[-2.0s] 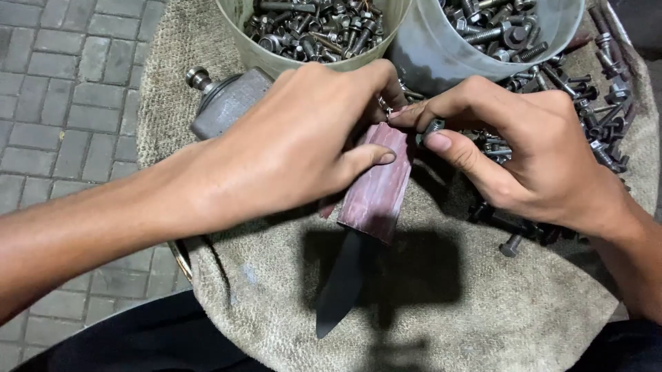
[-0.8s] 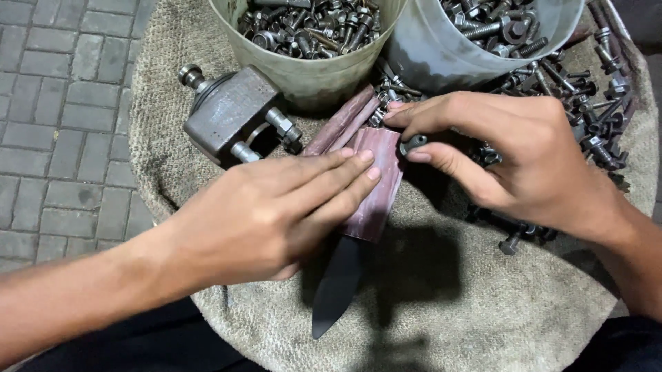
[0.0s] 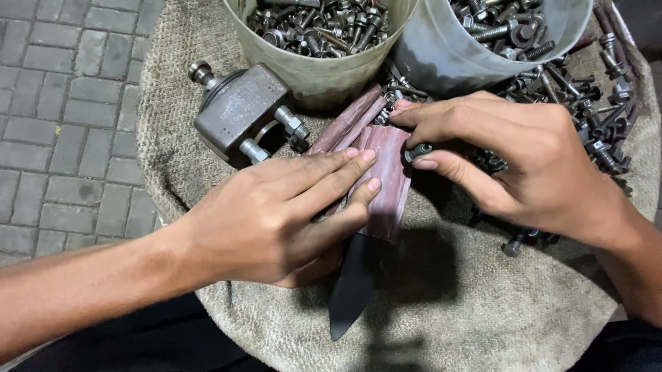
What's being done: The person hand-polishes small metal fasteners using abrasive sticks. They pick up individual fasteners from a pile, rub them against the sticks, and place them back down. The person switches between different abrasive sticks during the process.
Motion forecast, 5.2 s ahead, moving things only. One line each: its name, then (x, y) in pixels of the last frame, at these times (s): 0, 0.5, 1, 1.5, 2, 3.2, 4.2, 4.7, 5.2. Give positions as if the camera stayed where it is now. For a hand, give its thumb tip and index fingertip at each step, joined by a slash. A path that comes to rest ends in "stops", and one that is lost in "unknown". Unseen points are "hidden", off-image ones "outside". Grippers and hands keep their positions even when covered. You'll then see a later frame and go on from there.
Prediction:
flanged hex bolt with shiny head: (418, 152) (397, 178) (402, 158) (401, 188) hidden (411, 148) (410, 144) (410, 142) (416, 130)
left hand: (348, 239)/(368, 202) (348, 239)/(363, 202) (345, 237)/(366, 199) (343, 237)/(375, 190) (347, 237)/(374, 190) (341, 231)/(376, 186) (346, 237)/(371, 190) (348, 230)/(371, 188) (346, 232)/(372, 185)
right hand: (417, 163)/(412, 140) (384, 187)/(397, 160) (402, 156)/(406, 150) (392, 188)/(396, 188) (405, 205)/(390, 215) (414, 151)/(411, 149) (403, 210)/(405, 195) (403, 153)/(411, 146) (381, 194)/(393, 201)

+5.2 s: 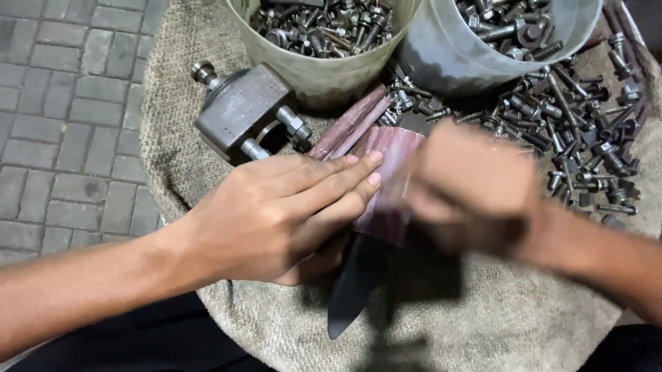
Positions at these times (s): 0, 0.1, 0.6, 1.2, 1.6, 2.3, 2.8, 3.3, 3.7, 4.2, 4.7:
flanged hex bolt with shiny head: (418, 128) (419, 125) hidden hidden hidden (425, 118) (407, 154) (410, 153) (417, 130) (417, 130) (404, 181)
left hand: (346, 231)/(373, 183) (346, 230)/(374, 185) (348, 232)/(369, 188) (347, 234)/(366, 193) (349, 237)/(365, 195) (344, 240)/(382, 185) stops
right hand: (382, 192)/(395, 200) (402, 145)/(411, 147) (388, 205)/(391, 195) (375, 227)/(379, 214) (408, 170)/(421, 171) (415, 132)/(421, 129) (401, 169)/(413, 148) (414, 144)/(414, 137) (413, 142)/(409, 138) (410, 145)/(410, 142) (399, 194)/(402, 189)

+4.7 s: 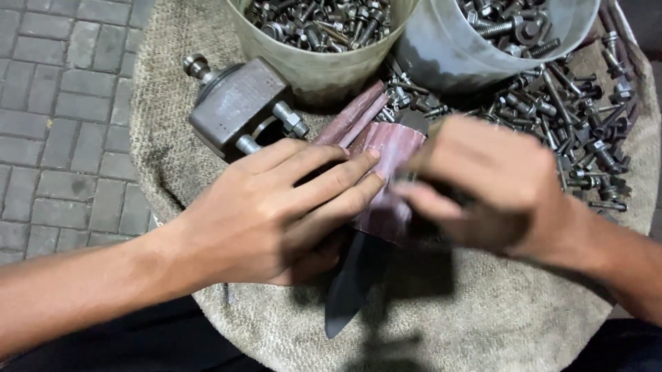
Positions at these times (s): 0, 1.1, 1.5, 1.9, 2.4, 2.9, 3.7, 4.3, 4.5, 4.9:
flanged hex bolt with shiny head: (403, 178) (414, 149) (417, 138) (413, 141) (408, 144) (407, 166) (436, 152) (451, 164) (444, 164) (425, 137)
left hand: (344, 234)/(379, 178) (343, 235)/(380, 176) (344, 233)/(380, 176) (342, 235)/(380, 176) (342, 234)/(380, 177) (343, 235)/(380, 177) (338, 230)/(378, 175) (338, 234)/(378, 178) (341, 231)/(376, 179) (340, 218)/(377, 188)
right hand: (398, 190)/(401, 185) (398, 186)/(408, 184) (409, 152)/(422, 149) (414, 201)/(415, 192) (406, 160)/(413, 151) (402, 174)/(410, 183) (444, 166)/(453, 137) (460, 170)/(473, 152) (457, 169)/(469, 142) (449, 139)/(458, 121)

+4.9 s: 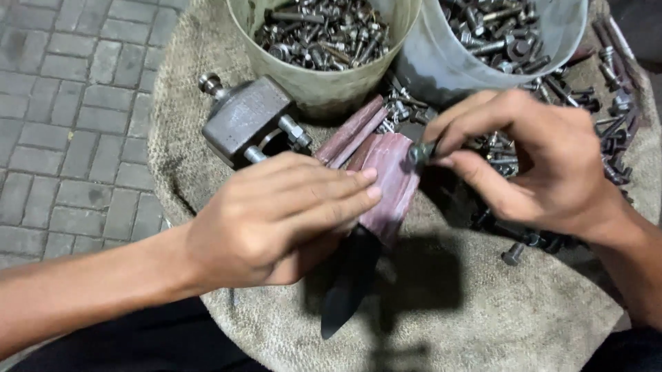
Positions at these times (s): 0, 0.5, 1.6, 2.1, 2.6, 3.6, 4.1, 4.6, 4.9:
folded pink sandpaper: (387, 187) (369, 158) (358, 111) (347, 213) (352, 224) (361, 247) stops
flanged hex bolt with shiny head: (420, 153) (477, 98) hidden hidden (582, 144) (582, 221) (582, 248) stops
yellow and gray sandpaper scrap: hidden (338, 100) (449, 211) stops
left hand: (337, 227)/(372, 200) (322, 107)/(338, 119) (388, 142)/(384, 127) (353, 271)/(347, 217) (456, 234)/(432, 220) (483, 201)/(450, 205) (480, 197)/(447, 206) stops
right hand: (442, 155)/(450, 138) (489, 106)/(477, 118) (495, 156)/(507, 106) unknown

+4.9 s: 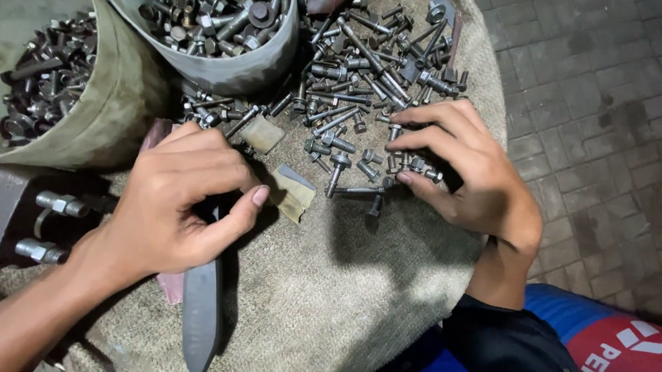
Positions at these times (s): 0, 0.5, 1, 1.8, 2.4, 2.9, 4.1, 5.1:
flanged hex bolt with shiny head: (432, 174) (432, 174) (420, 173) (399, 171) (397, 185) (398, 190) (392, 183) (402, 179)
greenish hex bolt: (317, 148) (317, 148) (317, 148) (312, 153) (307, 157) (320, 187) (323, 179) (319, 176)
left hand: (267, 189)/(250, 208) (261, 191)/(245, 208) (272, 181)/(277, 171) (256, 155)/(310, 135) (298, 164)/(309, 149) (293, 197)/(324, 165) (319, 195)/(321, 153) (309, 193)/(317, 157)
right hand: (398, 174)/(393, 148) (395, 183)/(392, 153) (393, 191)/(387, 165) (385, 177)/(386, 164) (385, 191)/(395, 169) (390, 199)/(404, 174) (385, 191)/(398, 181) (394, 184)/(410, 204)

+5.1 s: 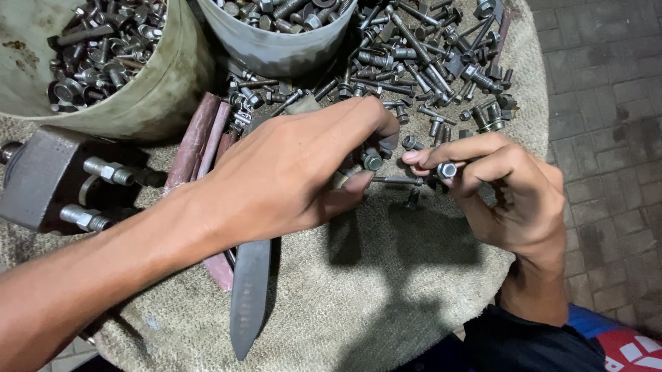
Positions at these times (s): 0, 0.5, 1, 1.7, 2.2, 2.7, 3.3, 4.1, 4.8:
folded pink sandpaper: (219, 271) (219, 271) (219, 271) (221, 266) (275, 116) (304, 178) (268, 231) (263, 222) (252, 204)
greenish hex bolt: (371, 160) (362, 164) (330, 190) (78, 262) (153, 269) (175, 264) (163, 272) (164, 259) (185, 268)
dark gray wire brush: (252, 255) (252, 255) (252, 255) (252, 255) (252, 255) (273, 235) (267, 239) (272, 235) (273, 234)
left hand: (361, 177)/(379, 139) (345, 182)/(367, 146) (342, 225)/(353, 150) (82, 273)/(76, 242) (154, 291)/(152, 245) (180, 281)/(163, 251) (169, 287)/(147, 260) (160, 271)/(155, 238) (178, 279)/(185, 249)
right hand: (447, 174)/(465, 195) (451, 179)/(460, 181) (386, 185)/(375, 166) (180, 270)/(193, 198) (234, 87)/(242, 61) (261, 212)/(237, 173) (228, 287)/(205, 266) (257, 312)/(215, 274) (228, 254)/(209, 243)

